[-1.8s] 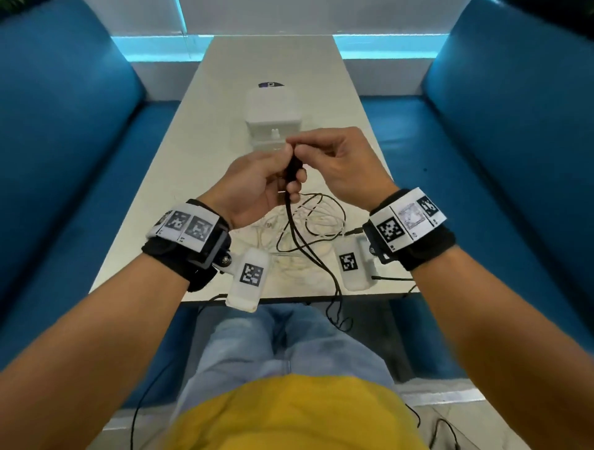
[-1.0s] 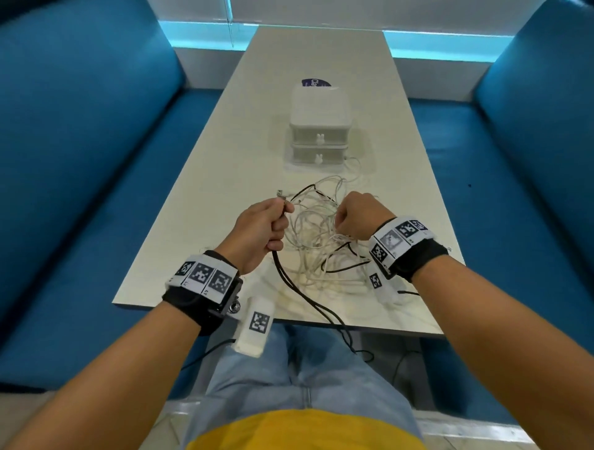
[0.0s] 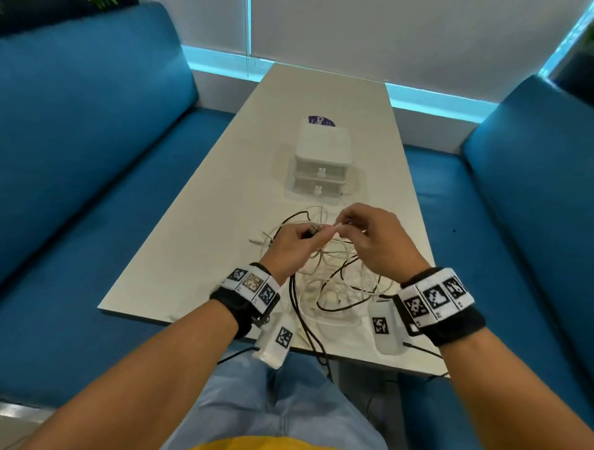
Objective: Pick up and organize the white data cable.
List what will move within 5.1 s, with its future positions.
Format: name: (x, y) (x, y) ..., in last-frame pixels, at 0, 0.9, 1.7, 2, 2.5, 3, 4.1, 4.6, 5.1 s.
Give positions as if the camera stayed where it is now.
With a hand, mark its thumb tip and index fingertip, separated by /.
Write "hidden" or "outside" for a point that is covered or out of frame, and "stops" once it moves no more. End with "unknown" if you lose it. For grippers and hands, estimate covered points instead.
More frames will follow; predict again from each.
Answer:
bundle of black cables: (295, 299) (306, 286) (297, 259) (288, 266) (304, 285) (295, 274) (274, 275) (269, 276) (282, 283)
thick white data cable: hidden (319, 216) (310, 218) (316, 230) (336, 220) (276, 200) (252, 202) (251, 208) (312, 194)
tangle of thin white cables: (329, 269) (331, 278) (323, 257) (323, 248) (346, 256) (322, 247) (317, 235) (312, 230) (320, 254)
single black cable: (339, 278) (339, 278) (339, 278) (339, 278) (363, 259) (340, 267) (368, 234) stops
left hand: (332, 228)/(334, 235) (305, 212)/(321, 217) (267, 166)/(286, 183) (298, 171)/(292, 184) (346, 222)/(342, 226) (320, 188)/(330, 207) (300, 189)/(310, 206) (296, 194)/(305, 208) (319, 217)/(327, 197)
right hand: (338, 225)/(336, 226) (320, 222)/(326, 225) (327, 237)/(333, 243) (331, 230)/(337, 231) (339, 204)/(339, 202) (330, 248)/(333, 230) (315, 294)/(318, 292) (318, 260)/(320, 247) (329, 218)/(327, 233)

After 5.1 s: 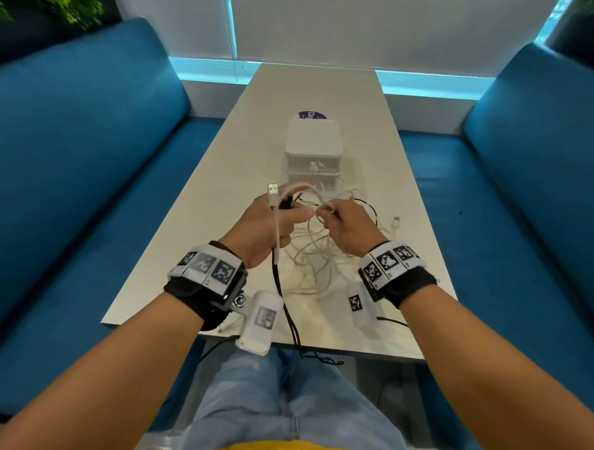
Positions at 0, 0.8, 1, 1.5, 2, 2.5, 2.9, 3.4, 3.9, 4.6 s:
bundle of black cables: (278, 281) (296, 332) (299, 334) (289, 320) (283, 312) (287, 317) (303, 340) (289, 264) (268, 285) (359, 324)
thick white data cable: (302, 188) (379, 174) (325, 194) (219, 154) (151, 163) (169, 173) (216, 215) (383, 176) (407, 200) (402, 424)
tangle of thin white cables: (316, 249) (344, 247) (335, 248) (316, 236) (311, 231) (322, 245) (343, 254) (327, 253) (347, 223) (347, 223)
single black cable: (366, 206) (360, 244) (336, 248) (328, 246) (330, 241) (342, 243) (352, 244) (356, 217) stops
left hand: (310, 211)/(315, 190) (340, 219)/(338, 224) (332, 204)/(339, 208) (301, 185)/(305, 181) (284, 168)/(286, 168) (302, 165)/(305, 166) (340, 210)/(345, 208) (320, 189)/(327, 193) (308, 208)/(302, 216) (439, 271)/(427, 280)
right hand: (322, 211)/(322, 227) (356, 155)/(356, 151) (325, 221)/(328, 211) (346, 209)/(348, 193) (345, 216)/(350, 228) (330, 206)/(326, 174) (325, 167)/(321, 176) (326, 259)/(324, 222) (360, 184)/(355, 183) (487, 339)/(474, 362)

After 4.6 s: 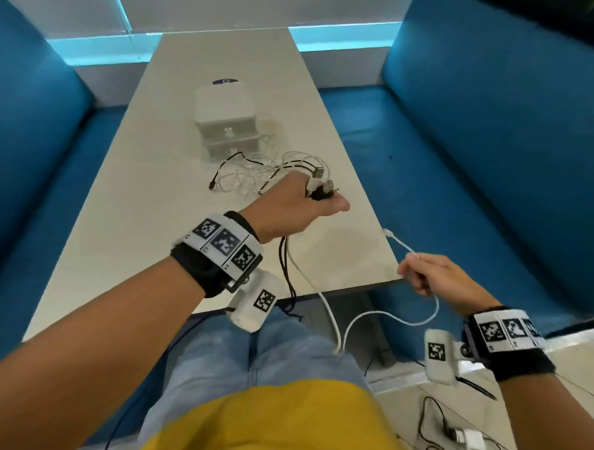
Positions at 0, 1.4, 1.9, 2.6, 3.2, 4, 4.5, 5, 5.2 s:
bundle of black cables: (285, 267) (387, 287) (390, 294) (391, 282) (385, 279) (258, 229) (217, 264) (196, 280) (197, 280)
thick white data cable: (342, 343) (400, 294) (396, 315) (400, 296) (394, 297) (252, 222) (237, 270) (217, 282) (215, 283)
tangle of thin white cables: (265, 172) (265, 172) (265, 172) (265, 172) (265, 172) (265, 172) (265, 172) (267, 191) (266, 192)
left hand: (343, 201)/(338, 213) (499, 199)/(476, 209) (447, 240)/(447, 257) (421, 200)/(430, 198) (412, 218)/(438, 211) (244, 123)/(244, 147) (216, 172)/(223, 187) (174, 188)/(185, 206) (178, 189)/(190, 205)
right hand: (406, 254)/(398, 276) (368, 391)/(377, 376) (429, 251)/(418, 253) (439, 204)/(429, 193) (419, 194)/(415, 188) (294, 243)/(297, 269) (269, 240)/(270, 245) (291, 200)/(295, 200) (287, 203)/(293, 204)

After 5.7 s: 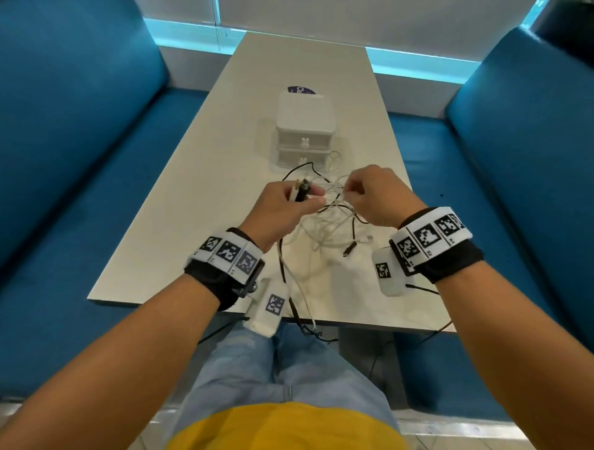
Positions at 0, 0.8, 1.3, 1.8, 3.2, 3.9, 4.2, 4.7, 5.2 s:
bundle of black cables: (283, 274) (284, 259) (277, 254) (281, 262) (311, 331) (297, 313) (284, 302) (277, 240) (271, 276)
thick white data cable: (297, 286) (299, 292) (292, 276) (294, 285) (320, 317) (307, 308) (293, 301) (297, 275) (284, 289)
tangle of thin white cables: (329, 218) (322, 229) (305, 228) (323, 232) (334, 226) (320, 211) (320, 208) (317, 227) (323, 245)
single black cable: (339, 209) (311, 210) (311, 210) (316, 216) (336, 222) (349, 174) (350, 168) (334, 191) (339, 195)
left hand: (321, 201)/(322, 195) (295, 164)/(302, 177) (291, 168)/(296, 164) (308, 153)/(283, 178) (341, 183)/(337, 189) (284, 148)/(283, 159) (255, 132)/(252, 139) (312, 148)/(306, 151) (326, 235)/(330, 229)
right hand: (351, 191)/(345, 199) (326, 233)/(322, 212) (310, 221)/(306, 182) (320, 233)/(322, 238) (335, 184)/(346, 164) (368, 187)/(370, 192) (375, 187)/(379, 192) (314, 198)/(316, 182) (330, 199)/(337, 197)

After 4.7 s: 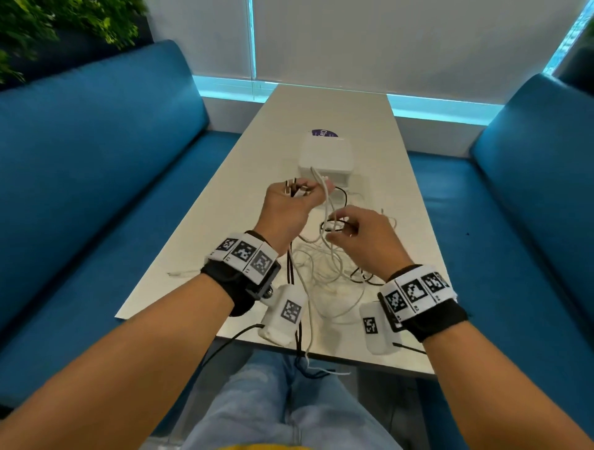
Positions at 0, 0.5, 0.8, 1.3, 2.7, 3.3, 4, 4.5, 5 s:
bundle of black cables: (291, 271) (282, 306) (282, 298) (287, 286) (288, 319) (292, 268) (294, 245) (296, 327) (295, 329)
thick white data cable: (308, 306) (294, 319) (294, 321) (306, 336) (299, 323) (303, 324) (312, 319) (308, 332) (305, 333)
tangle of thin white cables: (329, 260) (335, 278) (333, 276) (330, 271) (328, 264) (329, 263) (336, 254) (337, 267) (341, 269)
single black cable: (345, 225) (351, 230) (352, 232) (343, 240) (345, 229) (342, 235) (352, 231) (347, 226) (346, 239)
left hand: (327, 186)/(321, 188) (338, 268)/(342, 262) (315, 258)/(331, 246) (335, 233)/(333, 236) (331, 207)/(322, 220) (337, 202)/(327, 222) (318, 166)/(320, 180) (353, 216)/(340, 233) (349, 211)/(340, 228)
right hand: (328, 232)/(331, 217) (345, 234)/(351, 231) (339, 243)/(354, 233) (336, 250)/(351, 238) (330, 214)/(323, 209) (346, 217)/(332, 194) (367, 221)/(370, 202) (359, 196)/(344, 205) (350, 213)/(345, 217)

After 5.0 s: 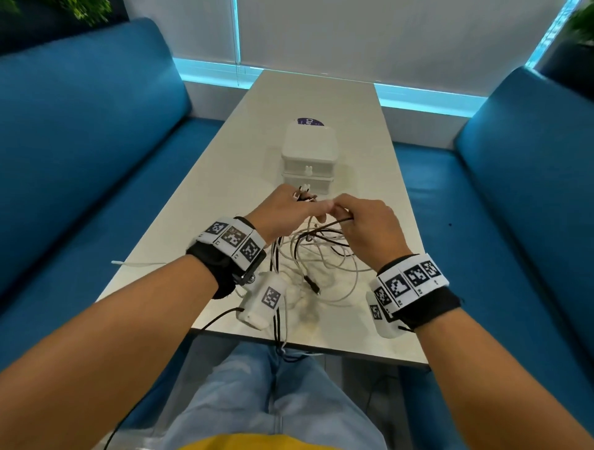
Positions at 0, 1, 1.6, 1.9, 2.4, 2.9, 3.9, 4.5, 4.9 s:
bundle of black cables: (277, 320) (276, 318) (278, 326) (278, 328) (282, 285) (273, 265) (285, 328) (292, 339) (294, 309)
thick white data cable: (286, 325) (286, 327) (289, 331) (289, 330) (294, 328) (295, 326) (296, 336) (303, 342) (300, 338)
tangle of thin white cables: (323, 260) (323, 276) (323, 283) (323, 287) (322, 275) (319, 272) (324, 266) (336, 262) (331, 274)
single black cable: (327, 230) (330, 230) (331, 237) (332, 237) (350, 222) (352, 229) (328, 209) (366, 236) (351, 272)
left hand: (332, 201)/(322, 219) (333, 217)/(325, 234) (336, 230)/(328, 244) (338, 233)/(329, 247) (333, 213)/(326, 235) (289, 173)/(288, 193) (291, 192)/(288, 192) (349, 216)/(345, 226) (358, 201)/(352, 214)
right hand: (332, 203)/(328, 207) (332, 207)/(323, 182) (333, 213)/(326, 212) (331, 220)/(321, 215) (355, 184)/(357, 173) (358, 223)/(365, 183) (393, 177)/(391, 183) (471, 110)/(464, 112) (356, 198)/(348, 188)

